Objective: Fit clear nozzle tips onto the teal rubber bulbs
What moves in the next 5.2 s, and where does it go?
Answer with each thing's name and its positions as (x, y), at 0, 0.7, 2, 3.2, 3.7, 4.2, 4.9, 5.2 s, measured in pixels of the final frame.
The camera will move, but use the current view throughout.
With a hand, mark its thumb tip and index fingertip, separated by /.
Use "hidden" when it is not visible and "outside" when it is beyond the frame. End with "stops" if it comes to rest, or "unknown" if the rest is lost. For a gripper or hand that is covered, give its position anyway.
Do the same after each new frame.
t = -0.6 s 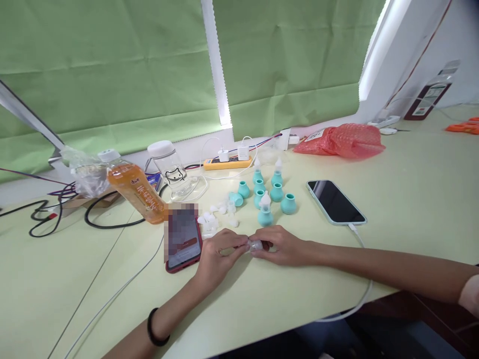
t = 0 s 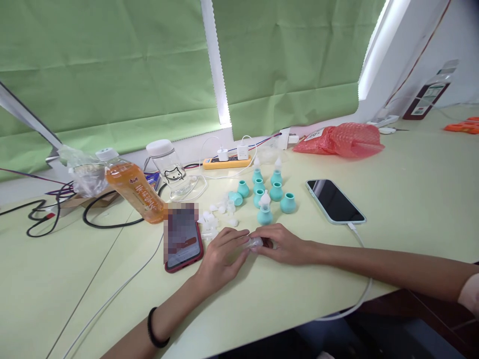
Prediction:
teal rubber bulb: (236, 198) (236, 198) (227, 236) (233, 255) (236, 259) (237, 260) (223, 259) (228, 262)
clear plastic nozzle connector: (254, 243) (254, 250) (255, 236) (252, 251) (254, 251) (255, 252) (235, 244) (242, 249)
left hand: (247, 251)/(256, 241) (252, 246)/(254, 247) (225, 246)/(231, 229) (253, 261)/(248, 253) (251, 262)/(249, 253) (252, 263)/(252, 252) (235, 253)/(239, 244) (241, 258)/(244, 250)
right hand: (253, 250)/(253, 249) (256, 258)/(246, 250) (257, 244)/(251, 233) (259, 256)/(250, 248) (258, 260)/(248, 251) (256, 261)/(247, 250) (236, 229)/(228, 226) (254, 240)/(251, 234)

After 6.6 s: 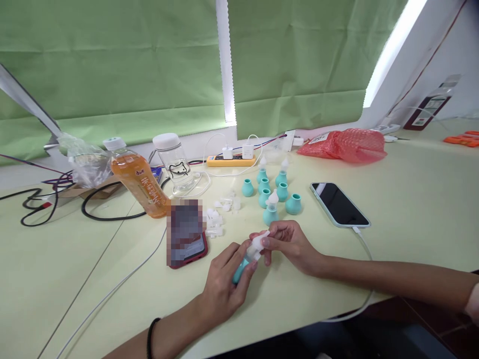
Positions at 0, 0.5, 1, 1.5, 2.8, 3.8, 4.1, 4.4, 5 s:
teal rubber bulb: (241, 269) (220, 185) stops
clear plastic nozzle connector: (252, 253) (217, 171) hidden hidden hidden hidden hidden (220, 180) (220, 180)
clear plastic nozzle connector: hidden hidden hidden hidden hidden hidden hidden (249, 201) (251, 235)
white cone nozzle tip: (260, 242) (216, 162) hidden hidden hidden hidden hidden (219, 174) (219, 174)
left hand: (250, 265)/(255, 241) (220, 180)/(215, 173) (216, 183)/(208, 166) (229, 208)/(226, 207) (221, 201)/(228, 197) (232, 195)/(236, 192) (248, 195)/(244, 193) (251, 203)/(250, 197) (256, 241)/(255, 236)
right hand: (263, 243)/(272, 246) (259, 268)/(252, 263) (257, 266)/(254, 266) (257, 264)/(255, 267) (256, 260)/(254, 263) (256, 261)/(255, 264) (257, 261)/(255, 265) (258, 262)/(257, 265) (257, 243)/(251, 231)

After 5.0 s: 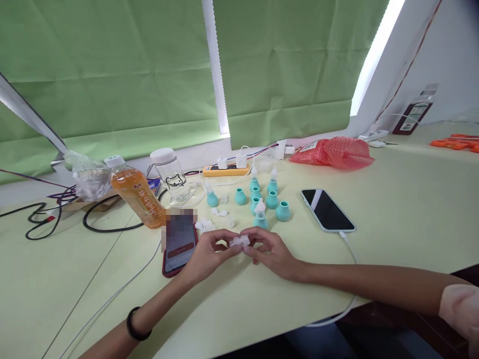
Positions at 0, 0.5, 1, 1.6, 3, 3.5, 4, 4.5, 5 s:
clear plastic nozzle connector: (240, 242) (241, 249) (243, 245) (243, 248) (242, 252) (243, 252) (242, 251) (242, 247) (241, 247)
left hand: (244, 248)/(244, 243) (223, 222)/(225, 221) (235, 243)/(240, 241) (238, 257)/(242, 246) (234, 247)/(238, 247) (233, 244)/(238, 252) (235, 246)/(239, 248) (236, 252)/(239, 247) (237, 256)/(239, 245)
right hand: (245, 250)/(240, 239) (246, 255)/(244, 247) (245, 249)/(242, 242) (245, 253)/(244, 245) (246, 255)/(242, 247) (246, 254)/(243, 248) (246, 254)/(242, 247) stops

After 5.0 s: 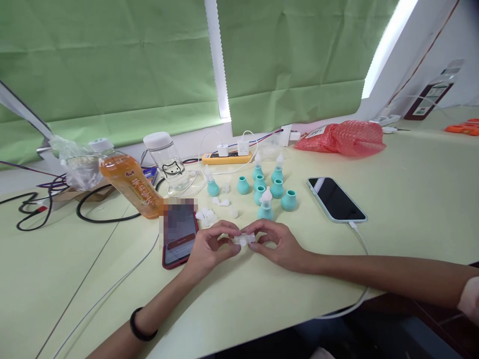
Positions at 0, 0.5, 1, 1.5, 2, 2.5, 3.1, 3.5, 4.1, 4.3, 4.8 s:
left hand: (241, 249)/(243, 237) (241, 246)/(243, 237) (238, 239)/(241, 237) (235, 246)/(242, 248) (238, 241)/(241, 244) (240, 249)/(241, 241) (243, 254)/(246, 243) (244, 254)/(247, 247) (241, 249)/(240, 244) (242, 251)/(240, 246) (241, 249)/(236, 251)
right hand: (251, 245)/(247, 236) (250, 249)/(246, 239) (249, 248)/(247, 240) (251, 251)/(246, 243) (251, 250)/(246, 243) (251, 247)/(248, 240) (250, 252)/(248, 245) (251, 251)/(242, 240) (256, 248)/(252, 240) (250, 253)/(240, 239) (257, 245)/(253, 248)

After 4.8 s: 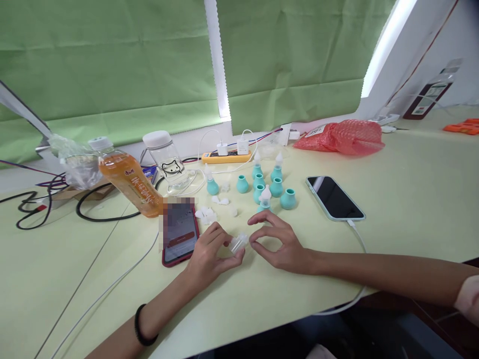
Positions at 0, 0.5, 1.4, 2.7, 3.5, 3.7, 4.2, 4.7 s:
teal rubber bulb: (288, 199) (288, 199) (290, 213) (273, 250) (274, 240) (274, 241) (277, 236) (275, 242)
clear plastic nozzle connector: (239, 243) (239, 236) (238, 235) (254, 256) (253, 243) (252, 243) (254, 235) (254, 243)
white cone nozzle tip: hidden hidden hidden hidden hidden (224, 201) (236, 225) (243, 242)
left hand: (240, 247)/(235, 249) (236, 243)/(238, 231) (240, 241)/(237, 232) (250, 262)/(257, 251) (209, 202)/(211, 200) (221, 203)/(225, 197) (235, 229)/(235, 223) (243, 246)/(247, 241)
right hand: (256, 242)/(252, 245) (288, 191)/(291, 180) (287, 225)/(284, 209) (275, 264)/(271, 259) (263, 254)/(261, 248) (263, 254)/(260, 249) (265, 246)/(258, 235) (263, 253)/(256, 243)

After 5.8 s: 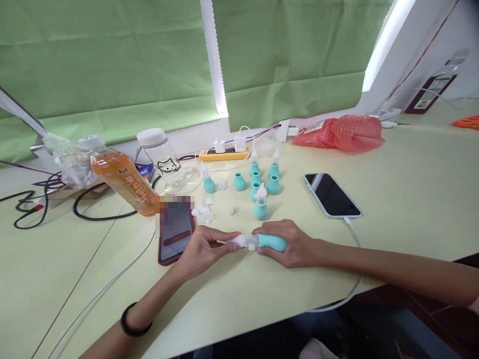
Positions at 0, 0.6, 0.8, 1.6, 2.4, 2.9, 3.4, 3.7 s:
teal rubber bulb: (272, 242) (245, 229) (223, 193) (228, 191) stops
teal rubber bulb: (273, 185) (273, 185) (273, 185) (273, 185) (273, 186) (280, 235) (270, 233) (265, 231)
clear plastic nozzle connector: (251, 242) (229, 215) (218, 181) (226, 181) stops
white cone nozzle tip: (239, 240) (217, 203) (214, 173) (225, 175) stops
white cone nozzle tip: hidden hidden hidden hidden (229, 208) (238, 228) (234, 232) (234, 232)
left hand: (240, 248)/(244, 236) (224, 211)/(226, 211) (219, 173)/(214, 183) (212, 205)/(214, 200) (230, 207)/(229, 207) (233, 224)/(236, 223) (218, 217)/(222, 211) (216, 222)/(216, 212)
right hand: (259, 252)/(256, 242) (260, 257)/(251, 222) (259, 254)/(252, 227) (261, 235)/(262, 237) (273, 190)/(275, 179) (277, 243)/(272, 230) (271, 241)/(264, 230) (262, 235)/(259, 226)

